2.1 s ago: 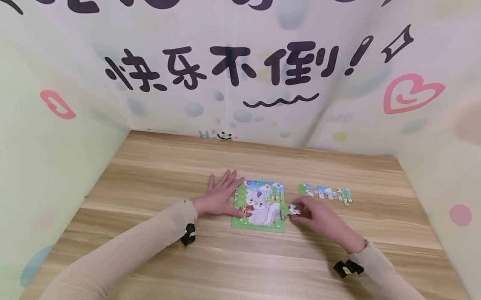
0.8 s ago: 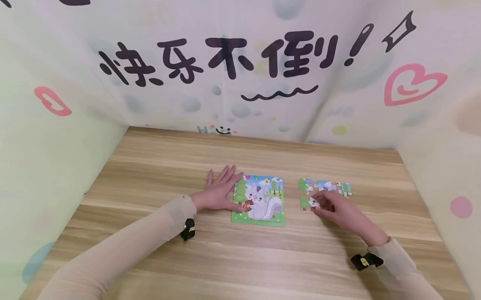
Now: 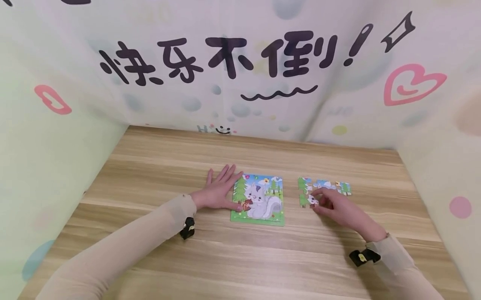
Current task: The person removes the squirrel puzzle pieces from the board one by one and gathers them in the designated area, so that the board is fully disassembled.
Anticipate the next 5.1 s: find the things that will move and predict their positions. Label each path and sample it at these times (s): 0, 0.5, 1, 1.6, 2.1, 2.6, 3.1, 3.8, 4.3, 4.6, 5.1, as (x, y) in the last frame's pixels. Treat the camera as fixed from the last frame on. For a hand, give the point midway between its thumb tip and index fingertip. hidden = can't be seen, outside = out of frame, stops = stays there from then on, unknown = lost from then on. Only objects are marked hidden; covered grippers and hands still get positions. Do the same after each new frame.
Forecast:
right hand: (311, 202) (299, 198) (263, 199) (258, 197) (257, 198) (258, 198) (257, 197) (255, 196) (258, 196) (260, 195) (262, 194)

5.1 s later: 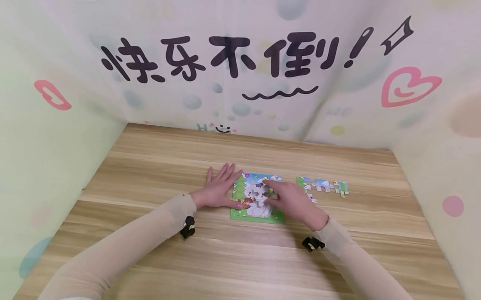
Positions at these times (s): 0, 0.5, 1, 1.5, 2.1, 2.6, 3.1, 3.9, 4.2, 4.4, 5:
white puzzle piece with squirrel face: (261, 194) (288, 198) (323, 203) (326, 204) (327, 203) stops
right hand: (262, 193) (290, 197) (326, 202) (328, 206) (329, 206) (329, 206) (327, 204) (298, 199) (275, 201) (269, 201) (267, 200)

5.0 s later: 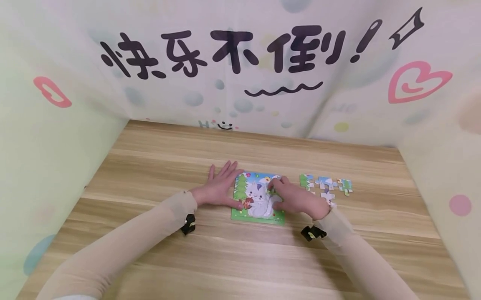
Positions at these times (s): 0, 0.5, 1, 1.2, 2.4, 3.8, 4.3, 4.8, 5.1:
green puzzle piece with squirrel tail tip: (274, 198) (274, 198) (273, 198) (274, 198) (285, 206) (346, 204) stops
right hand: (270, 198) (272, 198) (271, 198) (271, 198) (287, 207) (349, 205) (351, 206) stops

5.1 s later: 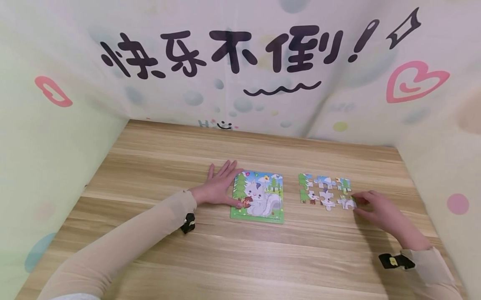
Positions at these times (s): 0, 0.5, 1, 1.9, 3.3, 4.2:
right hand: (352, 205) (351, 205) (347, 201) (309, 199) (244, 203) (241, 207)

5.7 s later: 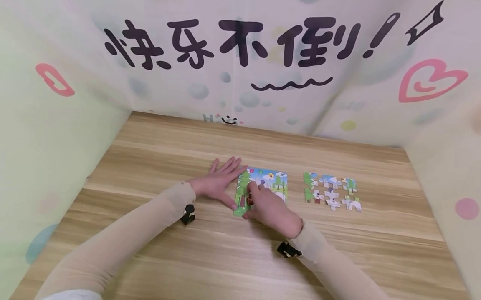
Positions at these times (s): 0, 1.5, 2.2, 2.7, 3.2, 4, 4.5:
green corner puzzle piece with brown trunk and acorn: (243, 205) (295, 211) (316, 218) (317, 215) stops
right hand: (245, 205) (292, 212) (315, 219) (317, 218) (309, 212) (264, 208) (264, 207)

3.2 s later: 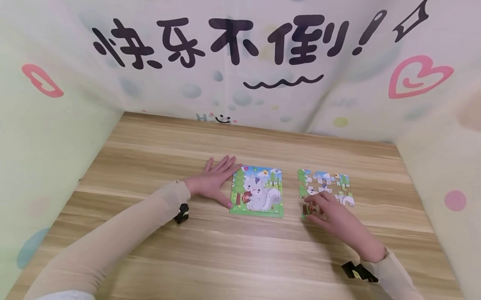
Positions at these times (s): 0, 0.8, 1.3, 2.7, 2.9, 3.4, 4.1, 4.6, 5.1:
white puzzle piece with squirrel body and grass edge: (256, 204) (256, 204) (256, 203) (255, 204) (255, 204) (264, 210) (302, 215) (326, 214) (331, 216)
right hand: (303, 209) (258, 206) (258, 205) (256, 208) (255, 208) (268, 213) (305, 217) (328, 216) (332, 217)

